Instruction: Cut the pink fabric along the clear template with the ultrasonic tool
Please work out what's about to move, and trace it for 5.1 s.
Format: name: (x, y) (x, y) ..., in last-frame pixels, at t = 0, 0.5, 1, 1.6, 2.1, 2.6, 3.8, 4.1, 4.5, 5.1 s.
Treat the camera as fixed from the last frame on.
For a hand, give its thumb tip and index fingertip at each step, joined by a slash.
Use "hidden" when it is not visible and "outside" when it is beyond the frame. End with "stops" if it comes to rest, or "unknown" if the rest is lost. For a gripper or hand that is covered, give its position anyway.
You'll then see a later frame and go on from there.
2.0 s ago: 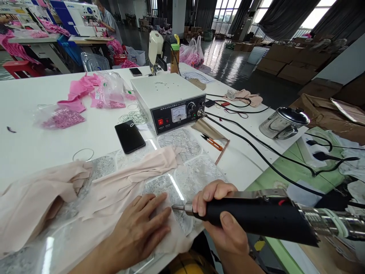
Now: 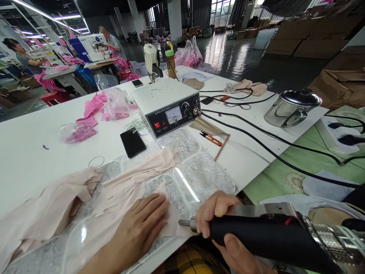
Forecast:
black handheld ultrasonic cutting tool: (265, 235) (261, 234) (255, 237) (235, 213) (229, 212) (257, 219) (244, 212) (258, 215) (271, 227) (270, 228)
pale pink fabric piece: (117, 228) (116, 227) (112, 232) (114, 237) (114, 235) (116, 230) (118, 229) (117, 223) (120, 227) (122, 228)
left hand: (163, 218)/(171, 204) (167, 225)/(173, 205) (170, 233)/(174, 210) (171, 238)/(176, 213) (171, 238)/(175, 211) (168, 233)/(173, 207) (170, 240)/(176, 212) (166, 233)/(172, 208) (168, 235)/(175, 215) (183, 241)/(186, 216)
right hand: (231, 234)/(220, 220) (228, 238)/(220, 224) (228, 243)/(217, 225) (212, 214)/(206, 202) (204, 213)/(200, 204) (225, 218)/(219, 208) (208, 210)/(206, 202) (226, 210)/(222, 204) (246, 228)/(234, 214) (252, 241)/(245, 226)

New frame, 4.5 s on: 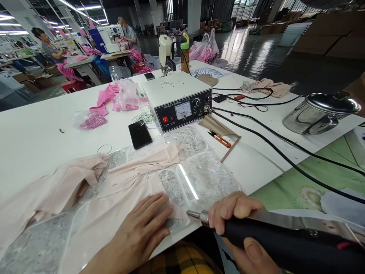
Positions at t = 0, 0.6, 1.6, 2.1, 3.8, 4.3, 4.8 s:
black handheld ultrasonic cutting tool: (282, 242) (281, 242) (257, 223) (248, 215) (222, 211) (221, 196) (220, 183)
pale pink fabric piece: (120, 213) (125, 211) (112, 220) hidden (87, 233) (52, 253) outside
left hand: (165, 228)/(174, 210) (179, 237)/(185, 213) (182, 248)/(188, 214) unknown
right hand: (251, 238)/(239, 220) (257, 252)/(249, 234) unknown

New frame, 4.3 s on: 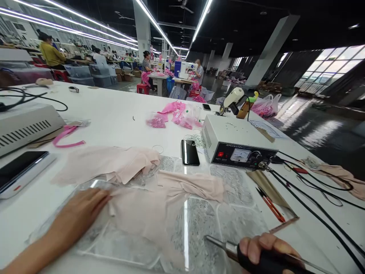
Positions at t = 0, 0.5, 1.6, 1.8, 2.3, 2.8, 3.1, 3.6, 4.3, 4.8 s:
black handheld ultrasonic cutting tool: outside (298, 261) outside outside outside outside outside outside outside outside
pale pink fabric piece: (137, 213) (123, 191) stops
pale pink fabric piece: hidden (185, 184) (203, 207) (172, 218) (167, 224) (177, 227) (175, 227) (177, 226) (175, 226) (174, 226)
left hand: (108, 196)/(109, 195) (177, 182)/(178, 185) (194, 222)/(193, 232) (157, 221)/(158, 233) (193, 223)/(191, 232) (202, 233)/(219, 237) (197, 240)/(217, 240) (193, 241)/(221, 241) (187, 240)/(215, 241) (191, 240)/(213, 241)

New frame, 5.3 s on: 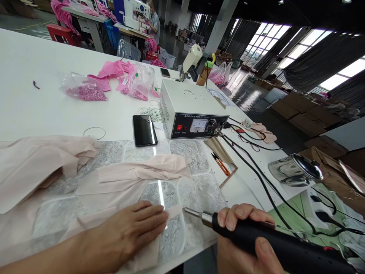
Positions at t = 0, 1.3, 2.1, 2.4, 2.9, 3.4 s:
black handheld ultrasonic cutting tool: (268, 242) (247, 233) (253, 244) (255, 246) (271, 244) outside
pale pink fabric piece: (121, 237) (118, 241) (117, 242) (117, 243) (122, 235) (126, 228)
right hand: (263, 237)/(254, 220) (237, 228)/(233, 216) (247, 242)/(240, 224) (249, 242)/(241, 224) (248, 235)/(242, 217) (262, 257)/(256, 235)

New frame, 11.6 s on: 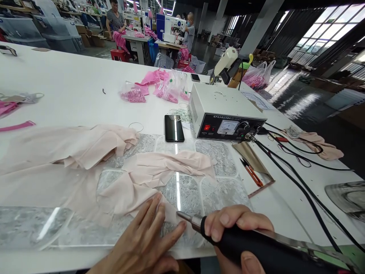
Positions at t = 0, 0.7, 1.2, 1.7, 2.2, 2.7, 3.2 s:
black handheld ultrasonic cutting tool: (265, 250) (250, 236) (238, 228) (227, 225) (221, 221) (250, 248) outside
left hand: (175, 265)/(186, 222) (180, 261)/(186, 217) (181, 261)/(184, 221) (183, 260)/(184, 219) (180, 256)/(181, 218) (170, 251)/(175, 222) (150, 202)/(156, 202)
right hand: (251, 251)/(245, 230) (236, 235)/(231, 222) (222, 224)/(220, 215) (213, 220)/(211, 208) (207, 215)/(206, 207) (256, 245)/(248, 226) (265, 259)/(259, 239)

